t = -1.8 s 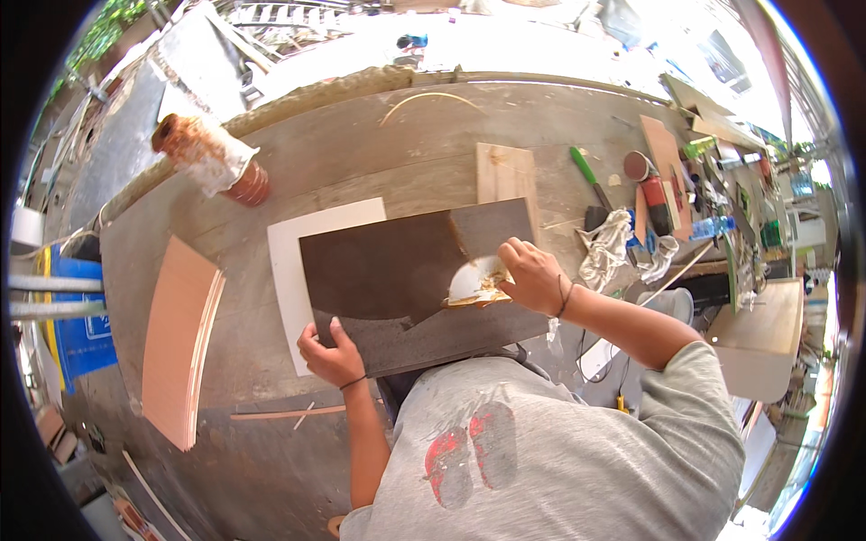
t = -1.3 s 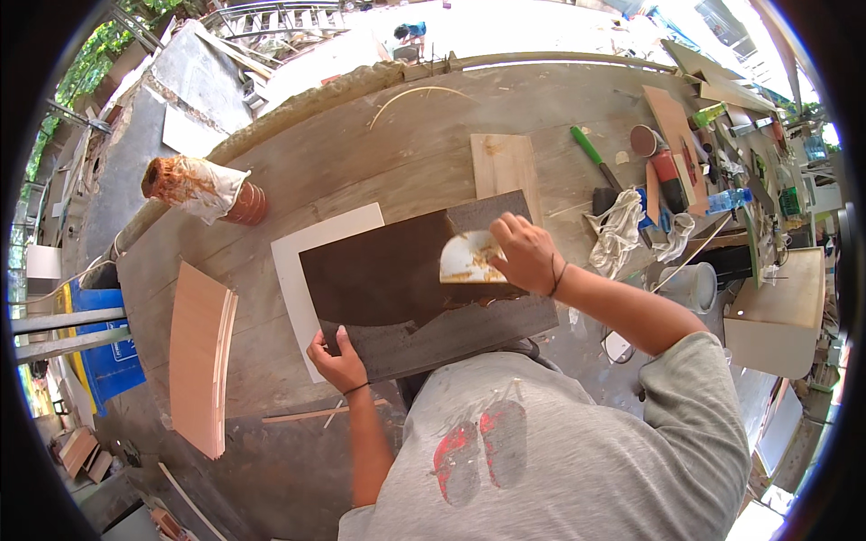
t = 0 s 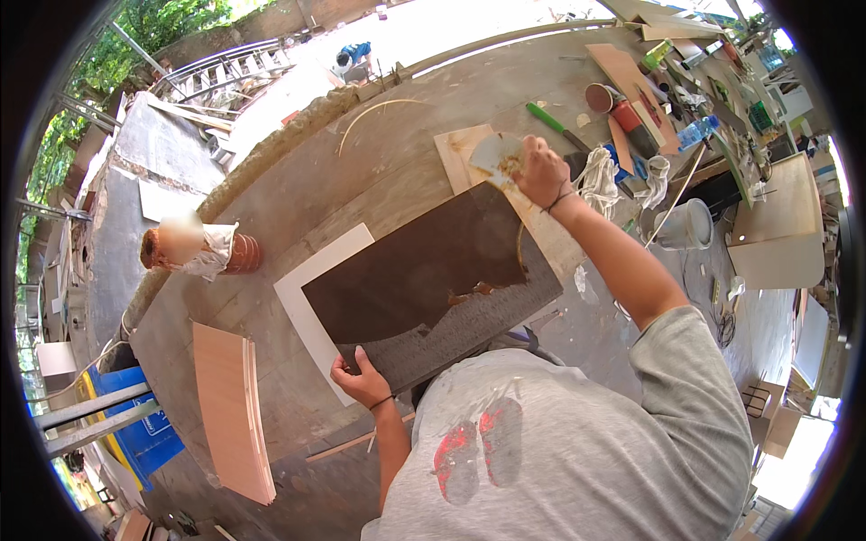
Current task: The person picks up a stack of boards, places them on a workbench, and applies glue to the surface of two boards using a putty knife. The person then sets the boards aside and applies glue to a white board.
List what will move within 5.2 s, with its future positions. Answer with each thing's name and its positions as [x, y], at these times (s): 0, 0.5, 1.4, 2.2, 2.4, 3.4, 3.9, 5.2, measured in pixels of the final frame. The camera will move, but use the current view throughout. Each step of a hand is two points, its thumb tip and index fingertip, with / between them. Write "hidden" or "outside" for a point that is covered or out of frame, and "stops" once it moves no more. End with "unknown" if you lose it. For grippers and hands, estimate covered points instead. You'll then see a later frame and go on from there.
white glue-stained putty knife: [501, 160] [578, 168] [461, 274] [604, 199] [631, 189] [507, 278] [497, 267] [543, 289]
left hand: [358, 350]/[343, 357] [363, 355]/[347, 353] [372, 359]/[352, 361] [374, 361]/[354, 364] [370, 362]/[351, 367] [370, 363]/[359, 370] [360, 359]/[338, 354] [370, 358]/[355, 360]
right hand: [517, 169]/[530, 148] [582, 187]/[611, 159] [479, 280]/[492, 264] [616, 200]/[642, 194] [638, 198]/[664, 187] [538, 303]/[525, 284] [530, 257]/[517, 254] [575, 290]/[542, 297]

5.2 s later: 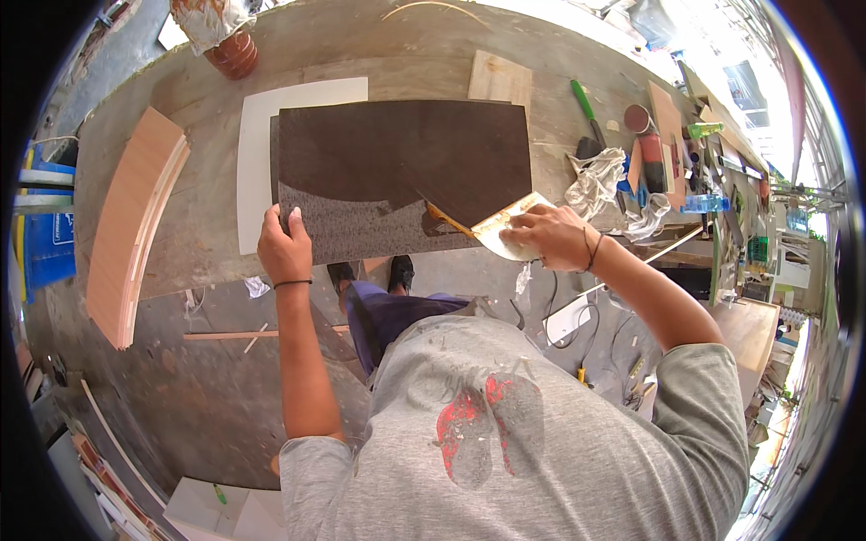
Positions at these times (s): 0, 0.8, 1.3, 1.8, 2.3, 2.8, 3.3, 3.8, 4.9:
white glue-stained putty knife: [510, 227] [401, 189] [388, 162] [451, 264] [338, 185] [364, 142] [364, 194] [349, 287] [262, 215]
dark laminate sheet: [402, 180] [404, 164] [388, 183] [384, 178] [366, 179] [372, 174] [363, 179] [371, 181] [365, 174]
left hand: [294, 210]/[278, 207] [303, 210]/[287, 212] [309, 212]/[296, 217] [313, 215]/[298, 219] [289, 219]/[283, 233] [295, 218]/[293, 238] [292, 219]/[289, 242] [292, 215]/[288, 238] [307, 267]/[308, 276]
right hand: [542, 247]/[505, 235] [454, 215]/[419, 186] [409, 184]/[385, 168] [481, 293]/[453, 265] [380, 221]/[352, 183] [383, 176]/[381, 155] [401, 218]/[358, 199] [387, 314]/[358, 279] [278, 248]/[276, 232]

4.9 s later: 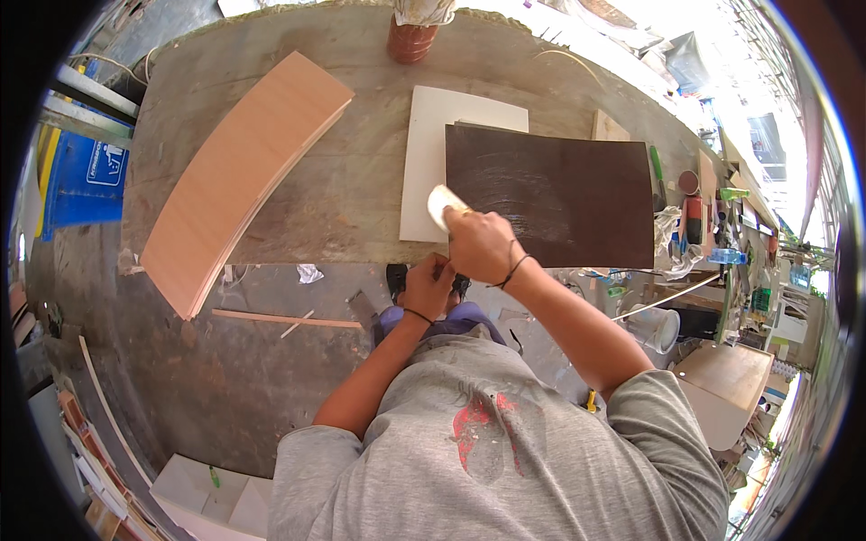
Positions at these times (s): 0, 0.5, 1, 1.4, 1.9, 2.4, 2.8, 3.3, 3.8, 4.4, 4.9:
white glue-stained putty knife: [447, 207] [494, 262] [495, 161] [542, 209] [459, 249] [452, 273] [497, 280] [649, 237] [725, 246] [711, 242] [699, 233]
dark laminate sheet: [551, 199] [552, 200] [554, 202] [545, 198] [550, 196] [551, 199] [553, 201] [560, 199] [471, 164] [166, 159] [205, 188]
left hand: [456, 263]/[448, 271] [453, 256]/[451, 268] [452, 256]/[449, 268] [455, 258]/[451, 270] [420, 207]/[431, 215] [446, 188]/[449, 196] [452, 185]/[456, 194] [496, 188]/[504, 183] [278, 234]/[308, 195] [134, 305]/[141, 273] [182, 307]/[188, 290]
right hand: [461, 242]/[456, 226] [494, 290]/[490, 251] [509, 194]/[504, 181] [557, 239]/[548, 218] [480, 282]/[470, 257] [471, 300]/[459, 274] [521, 309]/[502, 271] [635, 284]/[656, 246] [718, 288]/[723, 260] [701, 286]/[710, 247] [704, 271]/[711, 240]

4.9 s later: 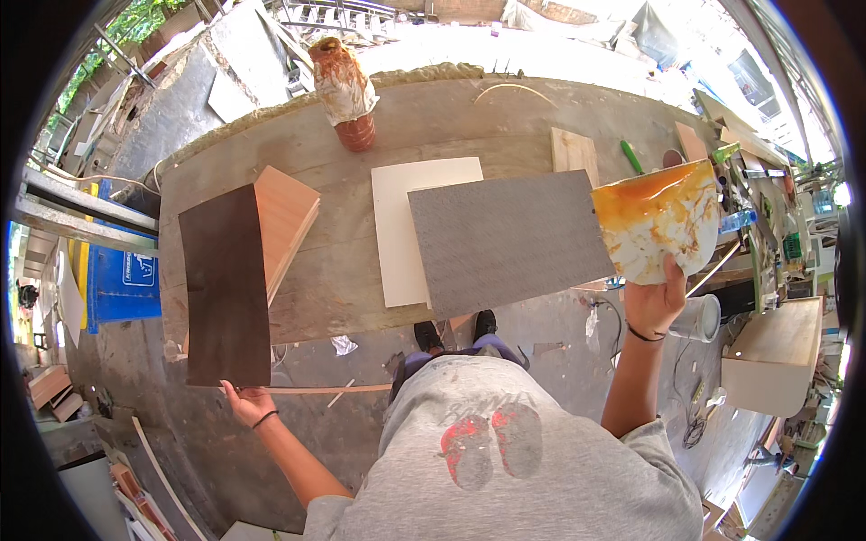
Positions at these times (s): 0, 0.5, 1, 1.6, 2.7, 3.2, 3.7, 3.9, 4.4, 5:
white glue-stained putty knife: [658, 220] [616, 209] [457, 201] [425, 221] [562, 199] [556, 203] [547, 209] [527, 209] [503, 259] [552, 206]
dark laminate sheet: [510, 241] [510, 241] [510, 241] [511, 237] [498, 233] [497, 228] [493, 227] [495, 229] [507, 230] [506, 228]
left hand: [221, 382]/[225, 369] [484, 301]/[458, 261] [450, 245]/[443, 230] [422, 252]/[419, 243] [545, 247]/[537, 230] [417, 222]/[391, 207] [412, 252]/[382, 247] [425, 267]/[403, 257] [435, 267]/[415, 262] [428, 263]/[413, 254]
right hand: [672, 260]/[677, 221] [634, 240]/[628, 203] [541, 238]/[522, 221] [583, 172]/[589, 152] [577, 208]/[569, 193] [572, 214]/[566, 200] [561, 218]/[554, 206] [537, 217]/[528, 193] [508, 285]/[493, 259] [575, 225]/[568, 190]

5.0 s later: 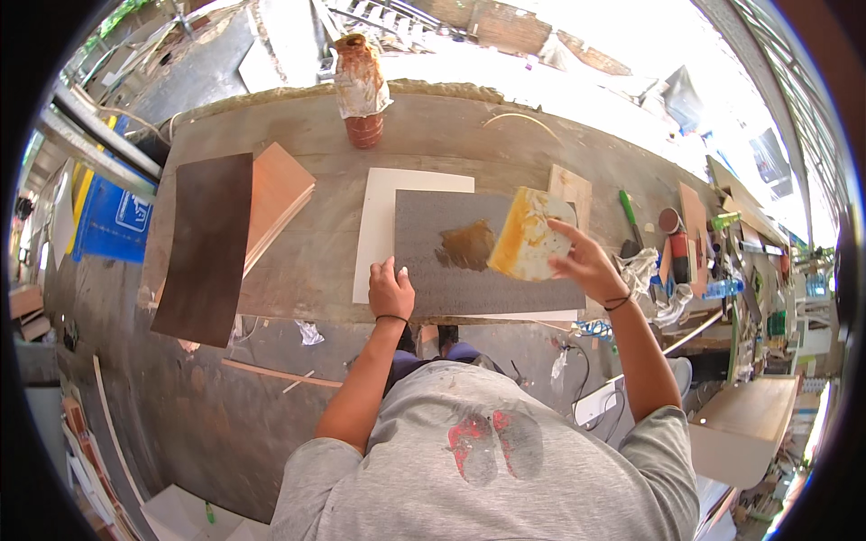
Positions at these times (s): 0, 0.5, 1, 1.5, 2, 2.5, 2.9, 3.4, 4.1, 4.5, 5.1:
white glue-stained putty knife: [533, 237] [509, 263] [464, 239] [384, 152] [479, 185] [452, 199] [504, 241] [528, 244] [552, 204] [578, 208] [551, 275]
right hand: [552, 259]/[552, 224] [528, 246]/[520, 245] [476, 223]/[463, 210] [401, 148]/[389, 124] [483, 187]/[484, 153] [469, 191]/[464, 170] [514, 224]/[514, 203] [537, 221]/[536, 206] [565, 200]/[571, 186] [585, 207]/[599, 199] [564, 275]/[582, 261]

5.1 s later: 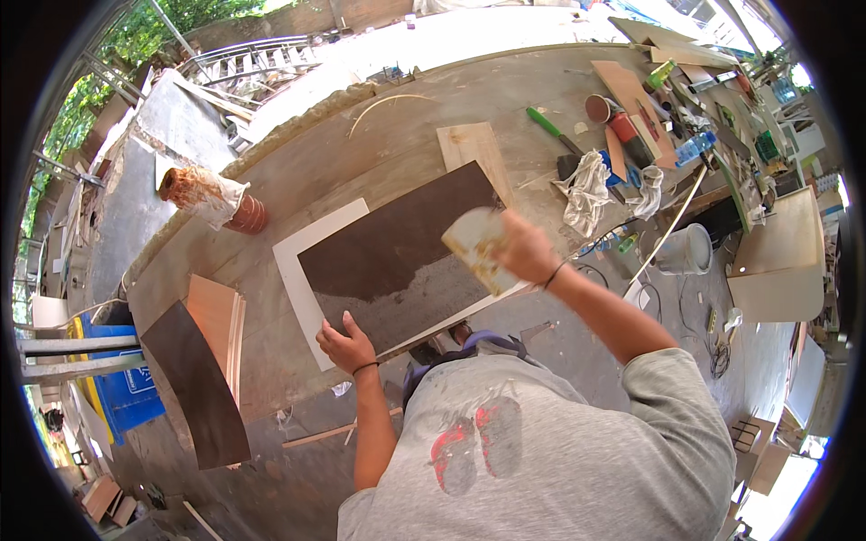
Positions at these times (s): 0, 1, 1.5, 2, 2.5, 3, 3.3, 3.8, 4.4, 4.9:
white glue-stained putty knife: [483, 250] [522, 190] [509, 232] [487, 234] [461, 258] [504, 274] [537, 310] [502, 260] [561, 277] [461, 297]
dark laminate sheet: [413, 261] [416, 270] [412, 276] [412, 274] [411, 275] [410, 278] [411, 276] [405, 277] [412, 275] [404, 274]
left hand: [346, 314]/[324, 321] [345, 325]/[321, 320] [393, 360]/[393, 357] [419, 319]/[434, 328] [420, 319]/[436, 329] stops
right hand: [497, 243]/[509, 217] [572, 197]/[548, 199] [545, 219]/[562, 233] [516, 216]/[507, 205] [497, 252]/[468, 257] [535, 269]/[513, 277] [569, 295]/[544, 299] [538, 253]/[505, 271] [586, 259]/[558, 271] [480, 299]/[454, 294]

